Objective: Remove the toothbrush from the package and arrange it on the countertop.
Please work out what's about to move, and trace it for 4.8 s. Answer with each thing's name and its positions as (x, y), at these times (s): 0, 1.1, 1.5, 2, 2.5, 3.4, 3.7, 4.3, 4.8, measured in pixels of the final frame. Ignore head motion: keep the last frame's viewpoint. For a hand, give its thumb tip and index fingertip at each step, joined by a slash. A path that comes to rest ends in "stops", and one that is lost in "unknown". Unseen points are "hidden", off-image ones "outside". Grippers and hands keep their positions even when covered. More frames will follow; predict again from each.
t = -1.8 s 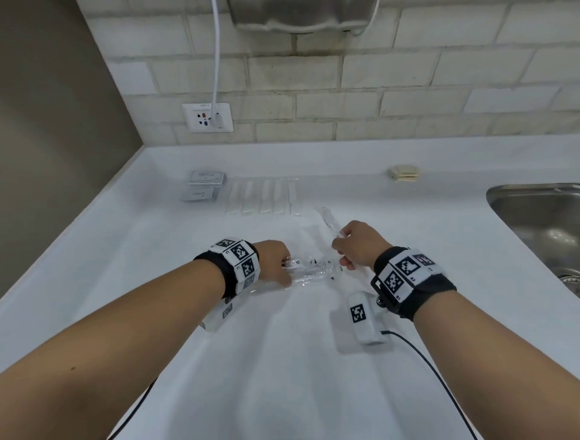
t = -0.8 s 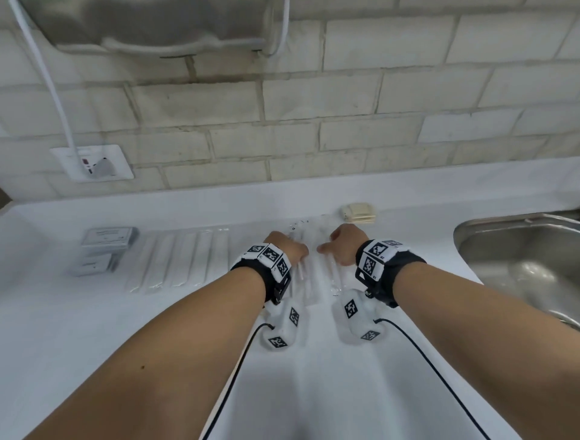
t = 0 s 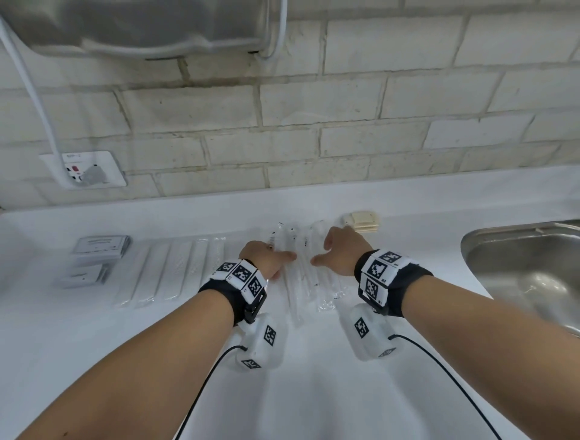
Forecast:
bunch of toothbrushes in clear wrappers: (295, 268) (285, 273) (279, 276) (266, 273) (261, 272) (260, 263) stops
toothbrush in clear wrapper: (325, 263) (324, 260) (325, 241) stops
left hand: (295, 252)/(278, 266) (280, 261)/(254, 250) (282, 282)/(276, 264) (254, 274)/(252, 255) (257, 306)/(249, 272) (245, 285)/(247, 262) (249, 287)/(246, 271) (239, 296)/(247, 282) (244, 293)/(246, 281)
right hand: (311, 258)/(329, 247) (301, 273)/(312, 267) (288, 283)/(301, 273) (272, 287)/(269, 260) (275, 298)/(271, 268) (259, 305)/(264, 257) (268, 299)/(268, 263) (265, 302)/(269, 270) (275, 302)/(276, 281)

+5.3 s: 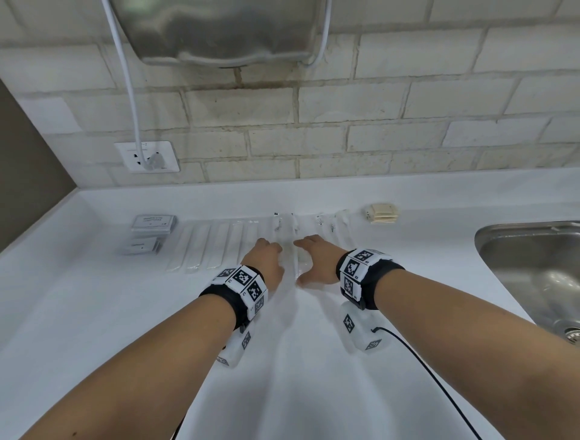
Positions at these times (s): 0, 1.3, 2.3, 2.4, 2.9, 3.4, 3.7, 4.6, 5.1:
bunch of toothbrushes in clear wrappers: (292, 242) (315, 240) (315, 249) (317, 246) (315, 239) stops
left hand: (280, 264)/(279, 245) (333, 260)/(321, 247) (334, 282)/(326, 278) (333, 282)/(328, 274) (329, 273)/(321, 263) (320, 275)/(316, 259) (315, 272)/(314, 257) (317, 272)/(320, 246) (341, 271)/(345, 250)
right hand: (299, 280)/(295, 239) (364, 266)/(364, 258) (354, 288)/(346, 265) (350, 287)/(345, 264) (343, 272)/(337, 251) (337, 269)/(332, 249) (335, 269)/(331, 247) (337, 269)/(333, 246) (372, 262)/(352, 246)

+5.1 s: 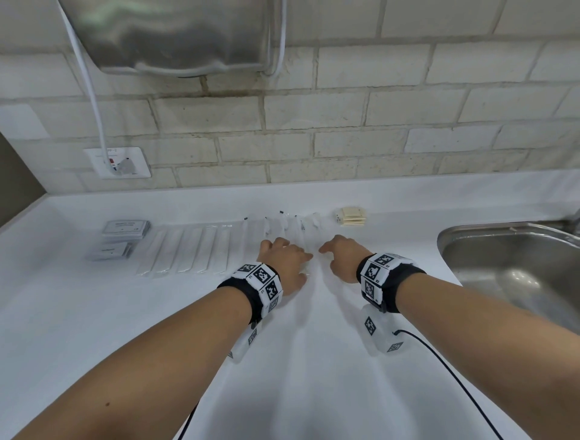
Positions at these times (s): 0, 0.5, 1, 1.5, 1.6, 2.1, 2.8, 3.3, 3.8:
bunch of toothbrushes in clear wrappers: (282, 238) (282, 241) (281, 239) (281, 239) (281, 239) (272, 243) stops
left hand: (306, 272)/(312, 251) (307, 281)/(312, 266) (307, 283)/(312, 264) (306, 283)/(313, 258) (304, 281)/(311, 252) (258, 282)/(249, 245) (251, 291)/(247, 267) (253, 291)/(248, 266) (255, 288)/(252, 259)
right hand: (337, 262)/(320, 248) (332, 269)/(319, 251) (330, 267)/(320, 249) (326, 272)/(317, 250) (324, 272)/(316, 249) (261, 295)/(258, 255) (257, 304)/(259, 267) (257, 304)/(259, 265) (258, 301)/(258, 263)

